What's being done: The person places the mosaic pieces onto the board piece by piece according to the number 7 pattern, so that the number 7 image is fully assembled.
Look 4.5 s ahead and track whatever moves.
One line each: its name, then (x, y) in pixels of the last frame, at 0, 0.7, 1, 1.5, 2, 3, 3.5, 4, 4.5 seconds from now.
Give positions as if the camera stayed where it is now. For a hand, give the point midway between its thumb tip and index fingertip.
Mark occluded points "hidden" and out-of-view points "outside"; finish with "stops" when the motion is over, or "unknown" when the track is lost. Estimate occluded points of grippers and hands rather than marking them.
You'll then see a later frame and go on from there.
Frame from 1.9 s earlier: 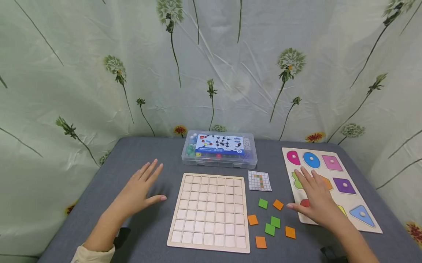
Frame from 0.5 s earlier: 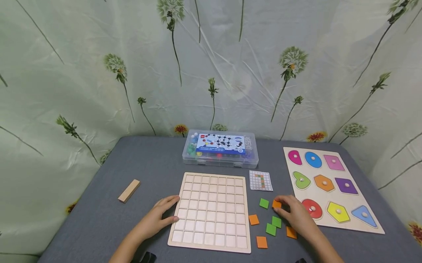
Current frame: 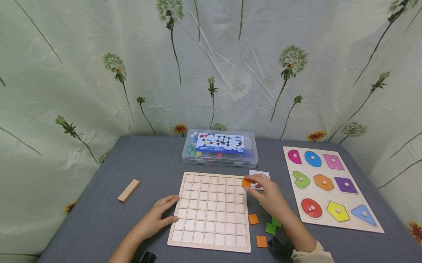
orange square mosaic tile: (247, 183) (208, 181) (206, 187) stops
green square mosaic tile: (264, 203) (264, 203) (264, 203) (264, 203) (264, 203) (264, 203) (262, 204) (245, 188) (221, 181)
right hand: (243, 185) (204, 184) (201, 188) (204, 187) (204, 185) (256, 197) (261, 207) (244, 191) (219, 182)

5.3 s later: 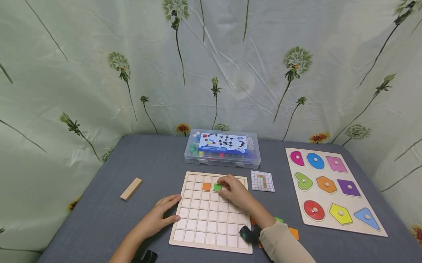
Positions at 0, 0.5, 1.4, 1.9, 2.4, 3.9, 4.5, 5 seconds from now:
orange square mosaic tile: (253, 221) (253, 221) (253, 221) (253, 221) (256, 220) (224, 187) stops
right hand: (215, 188) (213, 190) (237, 191) (248, 216) (251, 223) (220, 188) (221, 186) (241, 187)

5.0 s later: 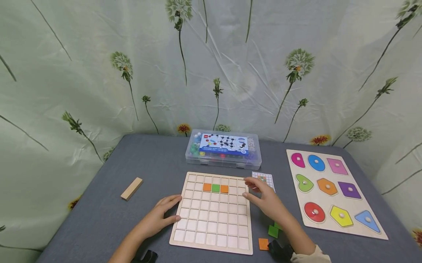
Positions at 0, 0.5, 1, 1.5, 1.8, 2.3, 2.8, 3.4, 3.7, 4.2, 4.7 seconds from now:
green square mosaic tile: (276, 226) (276, 226) (279, 225) (276, 223) (266, 211) (238, 195) (227, 197) stops
right hand: (242, 188) (264, 210) (272, 226) (274, 228) (265, 215) (236, 198) (225, 199) (225, 199) (223, 199) (222, 200) (231, 195)

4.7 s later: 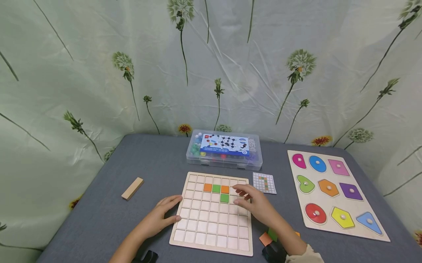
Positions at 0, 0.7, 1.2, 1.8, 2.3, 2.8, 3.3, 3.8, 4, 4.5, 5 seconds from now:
orange square mosaic tile: (266, 239) (266, 239) (262, 234) (237, 210) (227, 208) (226, 208) stops
right hand: (231, 196) (257, 236) (257, 236) (234, 212) (224, 210) (223, 209) (223, 209) (246, 216) (254, 222) (263, 237) (262, 237)

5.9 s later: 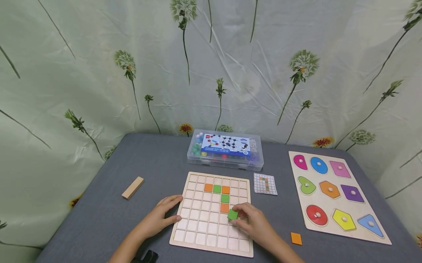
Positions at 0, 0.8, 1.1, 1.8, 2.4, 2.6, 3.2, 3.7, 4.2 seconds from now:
green square mosaic tile: (233, 215) (224, 218) stops
orange square mosaic tile: (296, 238) (296, 238) (296, 238) (296, 238) (296, 238) (296, 238) (292, 238) (276, 233) (239, 223)
right hand: (230, 218) (222, 221) (224, 218) (267, 228) (283, 240) (285, 241) (288, 244) (272, 238) (234, 226)

